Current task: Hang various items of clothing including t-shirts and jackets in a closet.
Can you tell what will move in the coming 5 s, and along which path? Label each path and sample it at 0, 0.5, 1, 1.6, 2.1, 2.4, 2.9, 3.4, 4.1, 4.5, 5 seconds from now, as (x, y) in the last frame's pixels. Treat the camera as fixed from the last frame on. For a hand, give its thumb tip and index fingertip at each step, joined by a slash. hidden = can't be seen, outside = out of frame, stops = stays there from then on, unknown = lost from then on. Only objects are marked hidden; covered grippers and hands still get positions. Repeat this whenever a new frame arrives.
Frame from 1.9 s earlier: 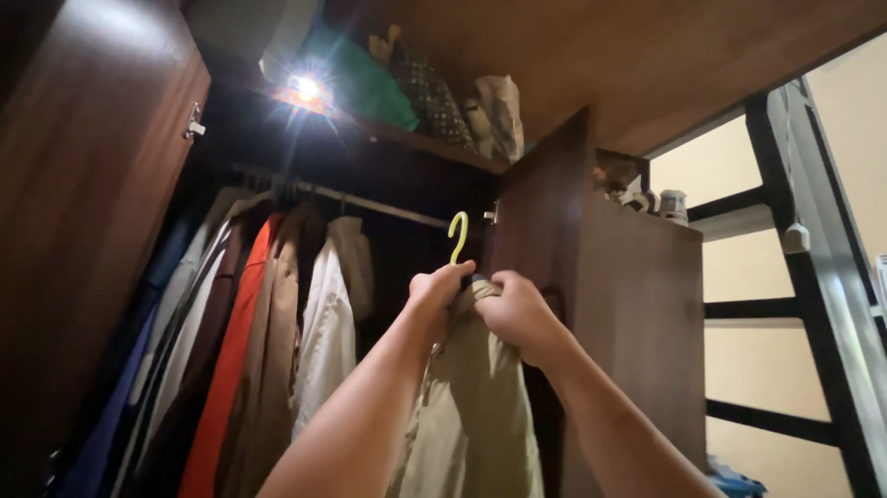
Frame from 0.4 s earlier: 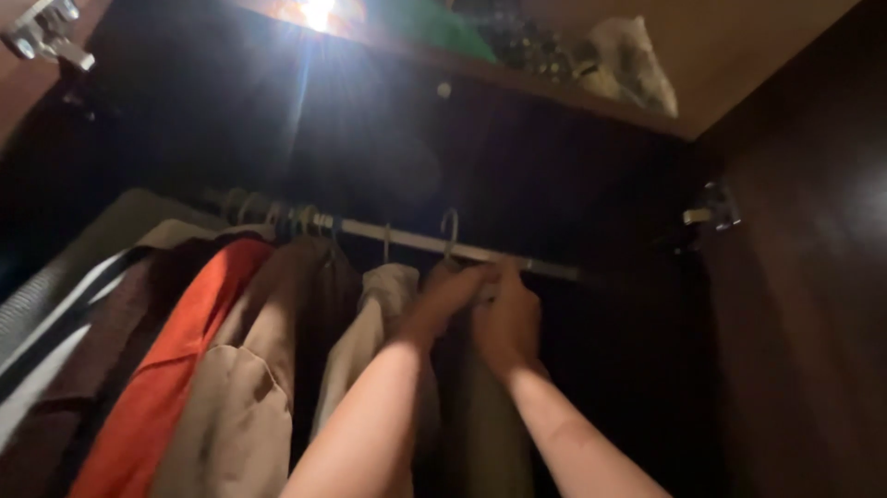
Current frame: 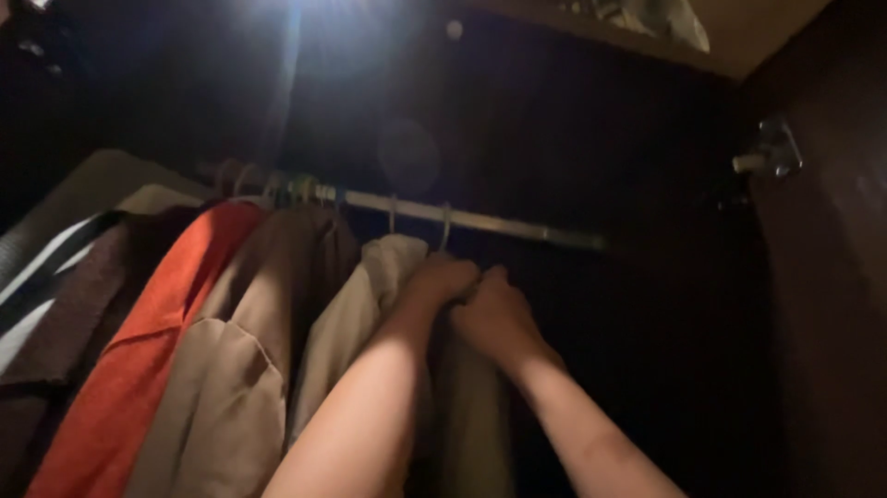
khaki hooded jacket on green hanger: (464, 408) (452, 438) (431, 459) (347, 437) (424, 428) (428, 442) outside outside outside outside hidden
left hand: (472, 274)/(460, 275) (465, 281)/(454, 270) (434, 300)/(427, 295) (323, 291)/(311, 263) (373, 319)/(379, 300) (376, 354)/(375, 289) (345, 487)/(356, 396) outside/(342, 463) outside unknown
right hand: (462, 308)/(488, 279) (442, 338)/(452, 351) (395, 359)/(416, 326) (268, 303)/(316, 279) (362, 432)/(398, 340) (387, 481)/(391, 408) outside outside outside unknown

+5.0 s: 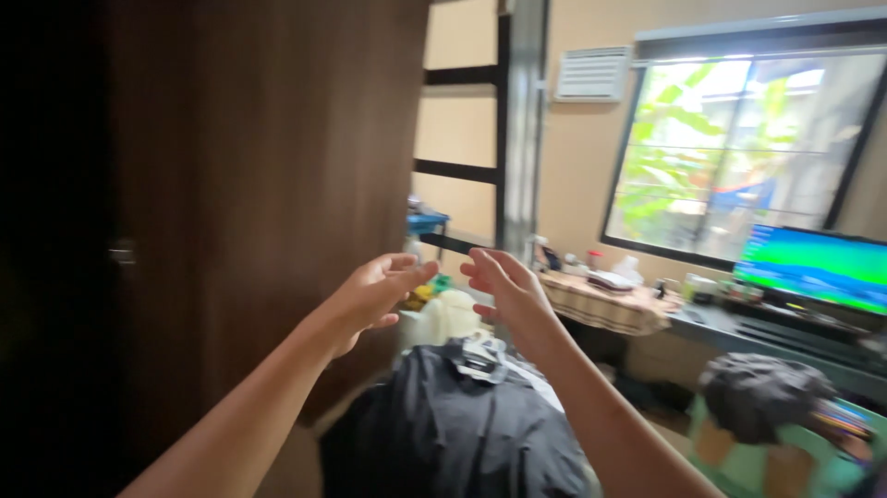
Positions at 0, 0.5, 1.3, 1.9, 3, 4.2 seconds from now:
black jacket with grey collar on cream hanger: (457, 436) (457, 436) (457, 436) (457, 436) (461, 429) (457, 411)
left hand: (434, 264)/(411, 262) (503, 329)/(486, 320) (496, 366)/(484, 363) (459, 388)/(454, 372) (466, 397)/(457, 378) (462, 366)/(452, 366)
right hand: (481, 254)/(470, 255) (551, 338)/(543, 333) (537, 377)/(529, 376) (511, 403)/(507, 404) (492, 411)/(507, 388) (486, 371)/(489, 372)

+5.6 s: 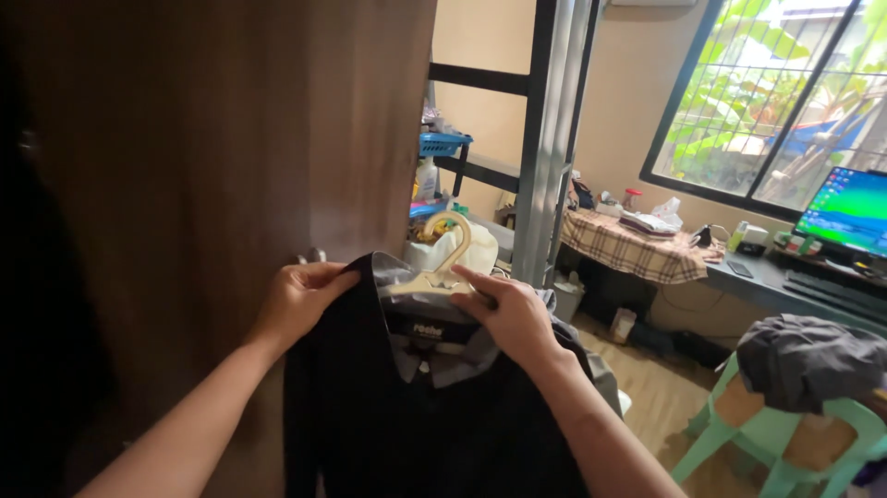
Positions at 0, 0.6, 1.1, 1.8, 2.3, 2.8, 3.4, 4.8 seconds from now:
black jacket with grey collar on cream hanger: (430, 429) outside outside outside outside outside outside outside
left hand: (354, 277)/(356, 272) (317, 350)/(332, 336) (341, 486)/(328, 434) (177, 479)/(164, 446) (92, 329)/(62, 348) outside outside outside
right hand: (453, 299)/(454, 264) (417, 418)/(417, 375) (432, 472)/(435, 402) outside (66, 387)/(123, 379) (17, 161)/(49, 184) outside outside

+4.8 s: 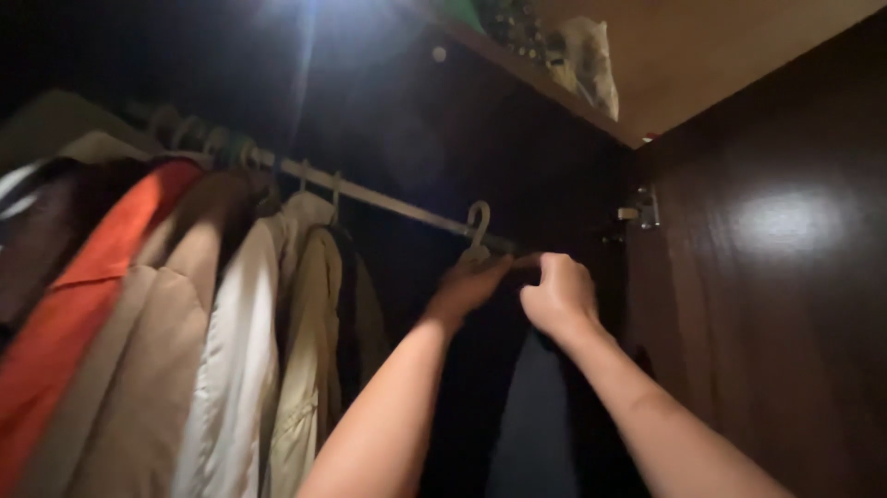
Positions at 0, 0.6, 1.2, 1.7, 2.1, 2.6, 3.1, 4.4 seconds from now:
khaki hooded jacket on green hanger: (319, 380) (319, 380) (319, 380) (290, 385) (261, 367) (296, 382) (425, 406) (432, 453)
black jacket with grey collar on cream hanger: (506, 408) (524, 395) (537, 413) (435, 328) stops
left hand: (510, 256)/(488, 249) (519, 290)/(520, 277) (529, 294)/(520, 280) (343, 228)/(320, 195) (263, 208)/(266, 191) (318, 237)/(286, 196) (473, 283)/(436, 281) (493, 322)/(472, 308)
right hand: (535, 286)/(521, 258) (541, 300)/(537, 284) (541, 309)/(555, 291) (342, 230)/(369, 218) (240, 215)/(252, 208) (315, 259)/(319, 258) (459, 301)/(461, 297) (458, 361)/(478, 330)

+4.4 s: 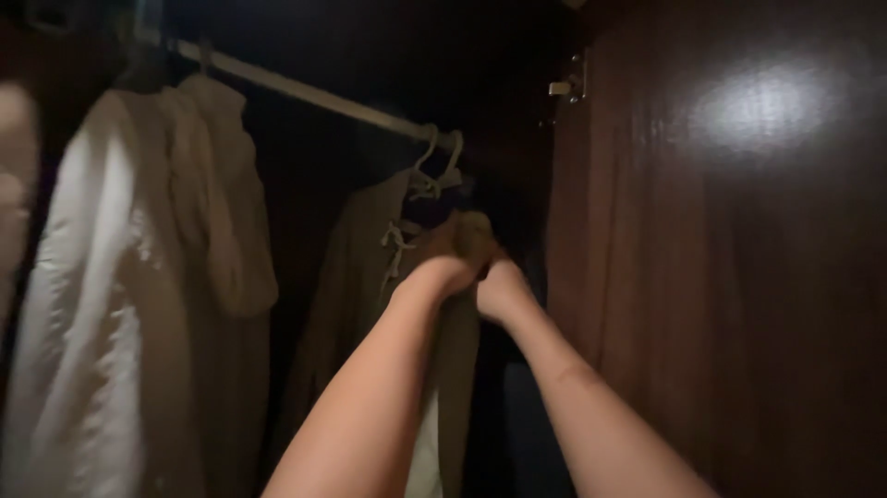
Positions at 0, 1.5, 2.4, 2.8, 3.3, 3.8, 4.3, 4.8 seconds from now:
khaki hooded jacket on green hanger: (430, 360) (400, 406) (400, 406) (400, 406) hidden hidden hidden hidden
left hand: (490, 233)/(470, 221) (575, 419)/(497, 391) outside outside outside outside outside outside
right hand: (455, 274)/(475, 243) (645, 461)/(639, 466) outside outside outside outside outside outside

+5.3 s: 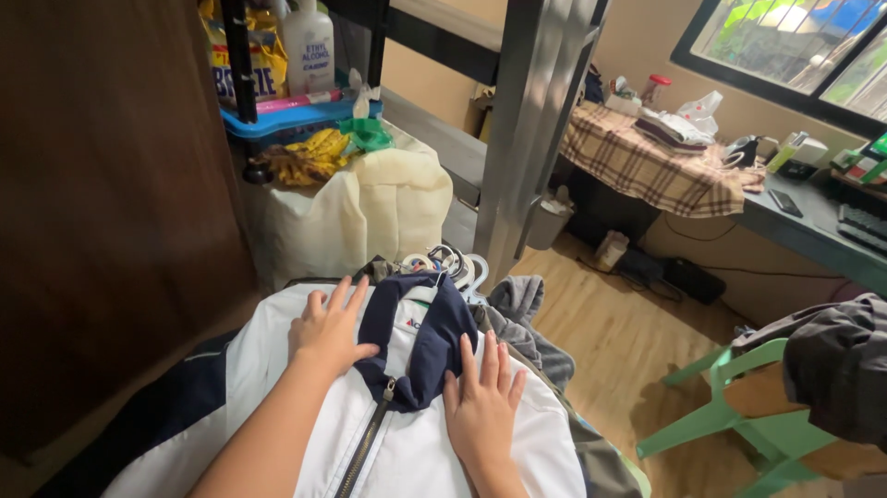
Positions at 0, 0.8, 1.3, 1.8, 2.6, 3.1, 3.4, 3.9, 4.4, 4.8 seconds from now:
white, navy and green zip jacket on hanger: (388, 436) (393, 459) (385, 473) outside outside hidden hidden hidden hidden hidden
left hand: (373, 354)/(363, 278) (378, 350)/(360, 310) (389, 356)/(343, 334) (362, 359)/(326, 367) outside outside unknown
right hand: (449, 378)/(467, 340) (458, 386)/(500, 343) (466, 373)/(492, 358) (416, 384)/(467, 328) (460, 451)/(475, 397) outside unknown

